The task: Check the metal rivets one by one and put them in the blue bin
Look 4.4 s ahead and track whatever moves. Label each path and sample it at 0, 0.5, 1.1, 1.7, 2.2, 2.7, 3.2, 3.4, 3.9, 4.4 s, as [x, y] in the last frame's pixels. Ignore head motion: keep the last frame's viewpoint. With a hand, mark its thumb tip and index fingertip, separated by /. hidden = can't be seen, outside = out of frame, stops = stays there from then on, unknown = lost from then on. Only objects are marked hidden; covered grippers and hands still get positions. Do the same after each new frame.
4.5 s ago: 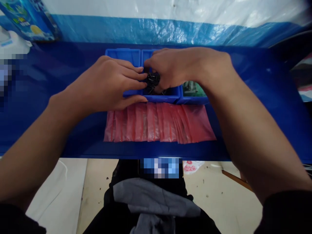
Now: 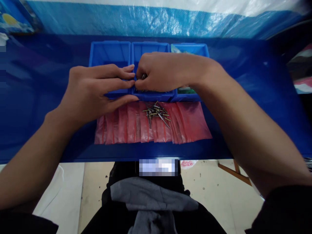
handful of metal rivets: [143, 77] [148, 52] hidden hidden hidden hidden hidden hidden hidden hidden
left hand: [134, 100]/[137, 86] [136, 99]/[136, 84] [132, 96]/[136, 87] [133, 99]/[138, 86] [135, 99]/[136, 85] [136, 100]/[134, 85] [126, 93]/[137, 86] [135, 98]/[134, 87] [134, 98]/[137, 86] [136, 100]/[136, 87]
right hand: [138, 86]/[151, 88] [138, 60]/[154, 78] unknown

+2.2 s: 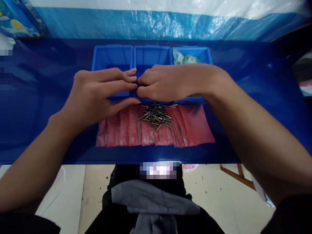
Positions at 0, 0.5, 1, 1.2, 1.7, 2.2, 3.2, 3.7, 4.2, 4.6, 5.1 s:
left hand: [137, 102]/[138, 89] [138, 104]/[136, 88] [128, 96]/[139, 89] [137, 101]/[136, 90] stops
right hand: [136, 92]/[147, 99] [144, 91]/[146, 94] [147, 105]/[143, 109] [149, 95]/[143, 101] [149, 85]/[147, 92] unknown

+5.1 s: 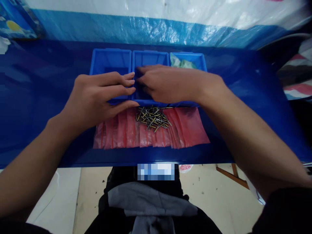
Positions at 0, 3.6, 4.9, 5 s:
bunch of green plastic packets: [182, 65] [182, 65] [127, 65] [87, 128]
right hand: [149, 86]/[146, 93] [184, 99]/[164, 59] [122, 33]/[127, 35] [77, 134]/[73, 144]

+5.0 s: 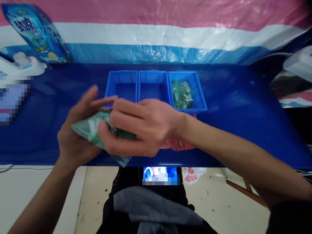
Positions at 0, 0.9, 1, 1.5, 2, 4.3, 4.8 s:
bunch of green plastic packets: [105, 130] [157, 137] [156, 135] [156, 135] [157, 135] [175, 128] [175, 128]
small green plastic packet: [122, 158] [127, 167] [127, 167] [127, 147] [126, 130] [125, 128] [125, 128]
small clear plastic packet: hidden [118, 130] [132, 132] [124, 132] hidden hidden hidden
left hand: [114, 129]/[104, 101] [116, 137]/[122, 128] [123, 152]/[128, 136] [130, 174]/[136, 167] [111, 138]/[119, 127] unknown
right hand: [104, 132]/[95, 141] [165, 143]/[150, 140] [165, 141]/[149, 140] [164, 141]/[154, 138] [166, 140]/[156, 136] [191, 141]/[184, 129] [202, 130]/[195, 127]

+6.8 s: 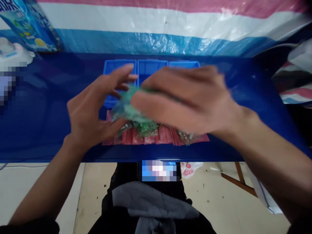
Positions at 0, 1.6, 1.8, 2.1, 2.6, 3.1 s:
bunch of green plastic packets: hidden [146, 107] [157, 113] [161, 113] [162, 118] [153, 120]
green plastic packet: hidden [182, 89] [181, 90] [183, 89] [190, 101] [183, 117]
left hand: [138, 112]/[135, 72] [121, 114]/[138, 89] [148, 121]/[157, 109] [151, 129]/[158, 113] [153, 132]/[161, 119] [136, 126]/[143, 115]

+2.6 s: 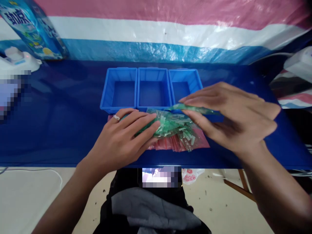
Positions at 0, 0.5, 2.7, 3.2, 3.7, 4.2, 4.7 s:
bunch of green plastic packets: [162, 124] [153, 126] [147, 124] stops
green plastic packet: [188, 109] [182, 123] [180, 119] stops
left hand: [153, 138]/[160, 125] [136, 132]/[143, 122] [123, 85]/[122, 87] [127, 88]/[138, 82] [133, 95]/[140, 87] [135, 98]/[141, 95] [136, 100]/[142, 96]
right hand: [185, 112]/[177, 113] [174, 126]/[169, 116] unknown

